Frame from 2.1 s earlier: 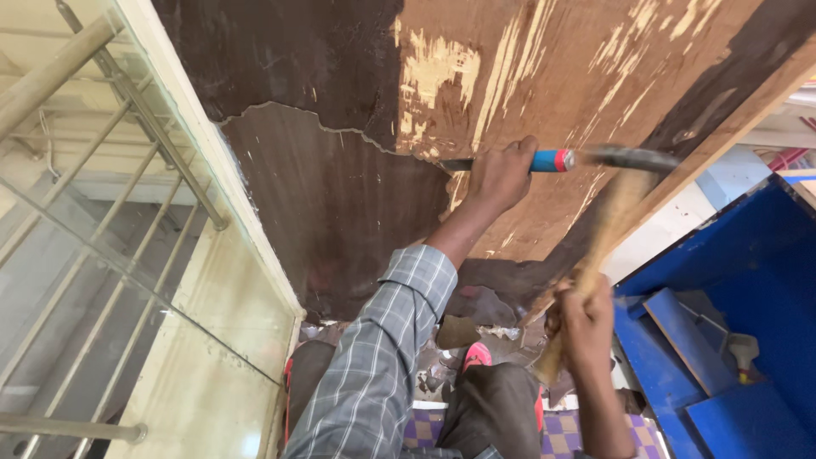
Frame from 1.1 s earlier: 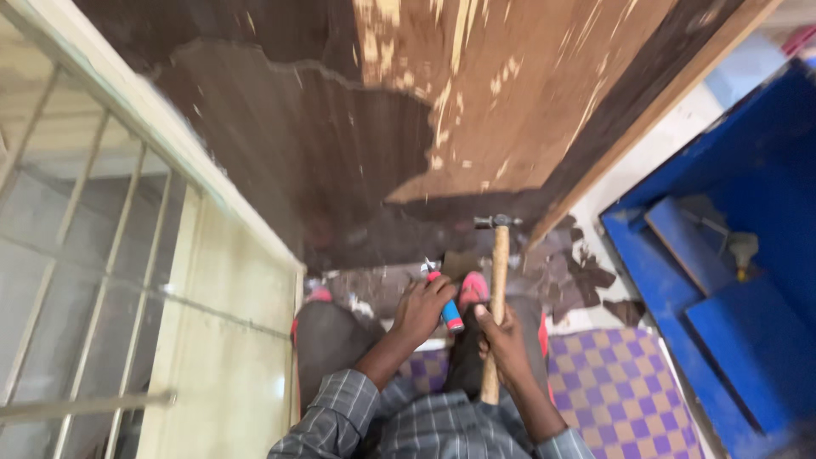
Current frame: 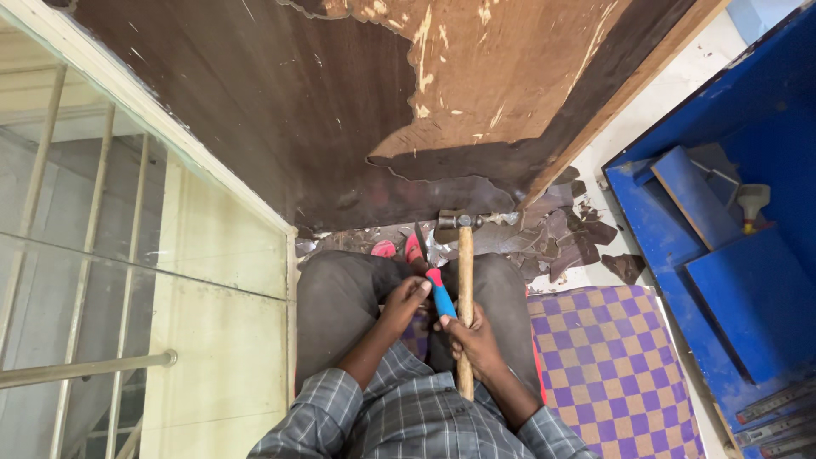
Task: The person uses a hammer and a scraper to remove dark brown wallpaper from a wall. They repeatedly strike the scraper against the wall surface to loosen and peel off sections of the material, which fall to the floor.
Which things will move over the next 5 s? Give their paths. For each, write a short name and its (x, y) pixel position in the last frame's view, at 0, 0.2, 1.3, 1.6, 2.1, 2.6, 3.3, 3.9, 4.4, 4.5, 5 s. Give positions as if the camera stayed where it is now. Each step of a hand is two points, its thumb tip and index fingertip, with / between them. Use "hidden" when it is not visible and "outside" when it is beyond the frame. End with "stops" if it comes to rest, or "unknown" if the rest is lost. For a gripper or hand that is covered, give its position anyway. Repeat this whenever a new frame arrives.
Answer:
ball-peen hammer with wooden handle: (465, 291) (462, 290) (455, 287) (453, 290) (456, 289) (479, 275) (560, 193) (559, 192) (586, 173) (611, 172) (599, 153)
scraper with blue and pink handle: (435, 277) (432, 275) (431, 272) (425, 270) (427, 267) (441, 257) (476, 148) (453, 31) (461, 30) (462, 26) (462, 16)
left hand: (424, 286)/(429, 284) (427, 285)/(430, 284) (435, 283)/(436, 264) (429, 282)/(428, 261) (430, 279)/(433, 261) (440, 262)/(437, 247) (493, 177)/(503, 176) (470, 48)/(481, 26) (480, 51)/(490, 29) (482, 46)/(494, 20) (484, 32)/(495, 6)
right hand: (444, 319)/(455, 309) (440, 320)/(452, 304) (439, 313)/(445, 303) (434, 311)/(440, 302) (437, 309)/(445, 300) (459, 302)/(465, 290) (525, 236)/(527, 227) (521, 233)/(527, 220) (534, 217)/(546, 208) (542, 209)/(556, 202) (529, 187)/(542, 185)

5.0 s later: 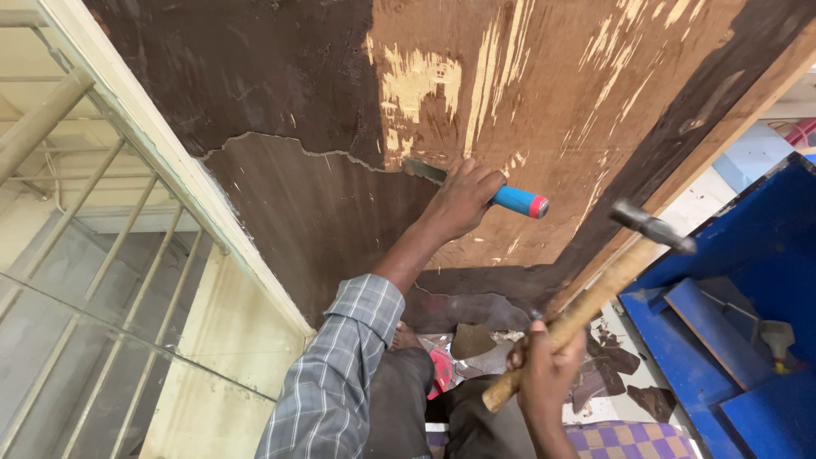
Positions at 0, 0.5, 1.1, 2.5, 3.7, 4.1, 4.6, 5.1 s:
ball-peen hammer with wooden handle: (594, 300) (569, 288) (577, 279) (583, 323) (590, 328) (566, 318) (521, 291) (502, 277)
scraper with blue and pink handle: (477, 187) (474, 183) (477, 180) (477, 189) (487, 197) (437, 193) (328, 126) (360, 148)
left hand: (493, 198)/(501, 183) (492, 193)/(499, 175) (500, 186)/(503, 172) (490, 197)/(504, 181) (515, 211)/(520, 176) (463, 211)/(458, 173) (359, 134)/(346, 106) (393, 156)/(381, 111)
right hand: (535, 324)/(548, 323) (536, 323)/(545, 315) (546, 308)/(555, 301) (557, 347)/(560, 343) (560, 352)/(565, 344) (537, 352)/(545, 341) (497, 336)/(505, 320) (482, 326)/(490, 308)

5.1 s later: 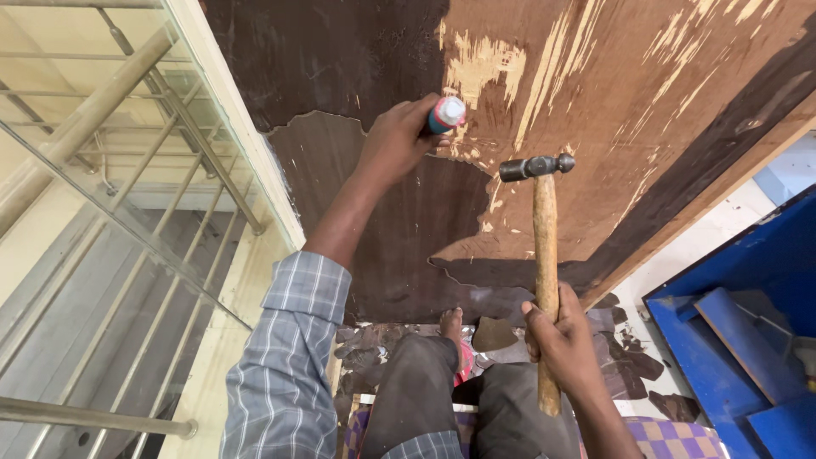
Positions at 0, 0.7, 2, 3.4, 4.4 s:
ball-peen hammer with wooden handle: (547, 261) (569, 217) (566, 190) (587, 302) (556, 305)
scraper with blue and pink handle: (418, 129) (435, 130) (440, 116) (465, 172) (432, 234)
left hand: (448, 139)/(442, 94) (454, 143)/(465, 109) (459, 125)/(456, 91) (478, 177)/(481, 171) (448, 242)/(449, 239)
right hand: (526, 307)/(533, 291) (540, 270)/(550, 251) (540, 237)/(554, 221) (563, 329)/(570, 327) (533, 327)/(538, 328)

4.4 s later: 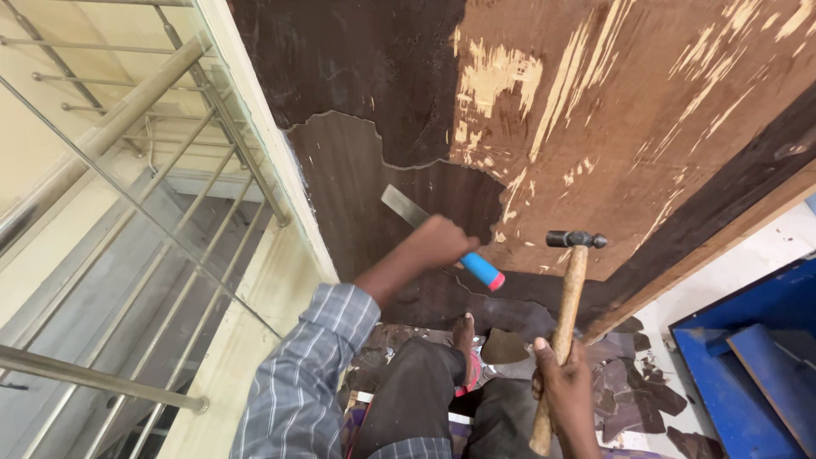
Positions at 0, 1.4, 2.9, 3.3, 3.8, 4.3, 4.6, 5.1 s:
ball-peen hammer with wooden handle: (566, 323) (511, 392) (513, 396) (524, 388) (631, 299) (645, 269) (646, 253) (673, 253)
scraper with blue and pink handle: (446, 240) (444, 360) (515, 185) (513, 166) (522, 175) (528, 164) (528, 164) (525, 171)
left hand: (461, 249)/(463, 247) (457, 371)/(461, 365) (542, 202)/(544, 151) (541, 179)/(547, 126) (546, 190)/(562, 151) (551, 182)/(570, 134) (552, 182)/(570, 129) (546, 189)/(570, 143)
right hand: (540, 343)/(545, 345) (490, 399)/(496, 405) (491, 408)/(499, 403) (502, 402)/(513, 408) (582, 347)/(611, 335) (598, 312)/(624, 303) (605, 311)/(630, 304) (623, 307)/(646, 295)

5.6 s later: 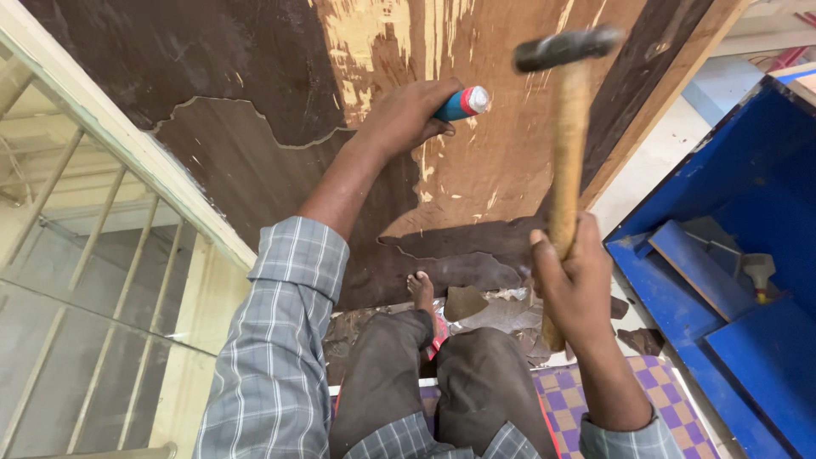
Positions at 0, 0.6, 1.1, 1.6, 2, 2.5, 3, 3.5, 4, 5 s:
ball-peen hammer with wooden handle: (566, 172) (604, 157) (534, 176) (526, 192) (537, 171) (544, 165) (541, 161) (550, 151) (528, 167) (519, 165)
scraper with blue and pink handle: (430, 116) (428, 111) (427, 105) (410, 108) (399, 100) (402, 109) (403, 108) (405, 107) (406, 107) (380, 112)
left hand: (451, 133)/(460, 91) (455, 126)/(460, 81) (453, 121)/(456, 69) (432, 120)/(431, 76) (426, 112)/(424, 61) (425, 122)/(427, 74) (432, 122)/(433, 75) (433, 122)/(435, 75) (431, 120)/(428, 82) (402, 122)/(403, 74)
right hand: (537, 234)/(553, 231) (548, 215)/(563, 211) (513, 222)/(524, 209) (512, 225)/(520, 206) (518, 228)/(535, 198) (517, 235)/(542, 202) (513, 226)/(527, 201) (519, 213)/(533, 190) (501, 216)/(514, 197) (499, 231)/(515, 200)

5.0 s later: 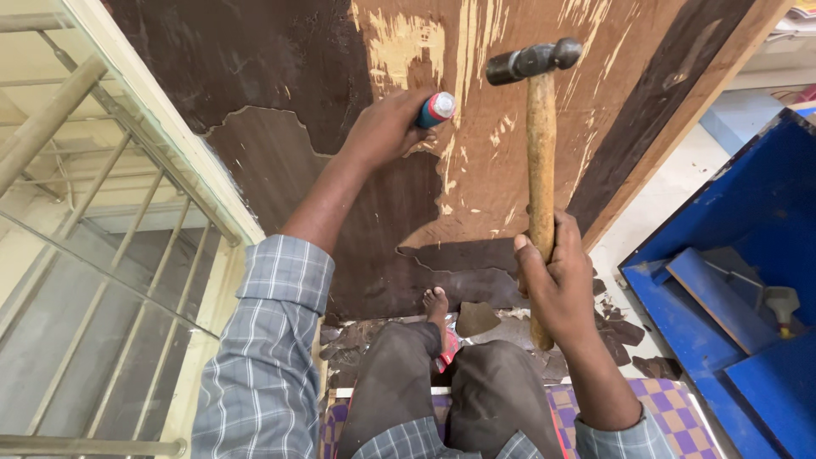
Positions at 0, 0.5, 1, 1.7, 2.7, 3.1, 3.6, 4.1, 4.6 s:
ball-peen hammer with wooden handle: (541, 179) (547, 170) (523, 171) (502, 191) (560, 155) (571, 160) (545, 223) (523, 247) (492, 279)
scraper with blue and pink handle: (411, 125) (411, 126) (414, 118) (413, 112) (416, 117) (428, 125) (442, 148) (432, 157) (395, 190)
left hand: (430, 135)/(434, 90) (429, 135)/(437, 96) (434, 129)/(442, 85) (439, 124)/(442, 80) (434, 125)/(441, 89) (443, 129)/(455, 101) (457, 156)/(475, 140) (451, 164)/(465, 153) (411, 198)/(428, 180)
right hand: (520, 239)/(536, 212) (520, 237)/(537, 209) (508, 234)/(525, 212) (488, 230)/(500, 211) (527, 221)/(583, 163) (532, 223)/(591, 170) (514, 257)/(556, 221) (507, 268)/(534, 233) (476, 297)/(484, 276)

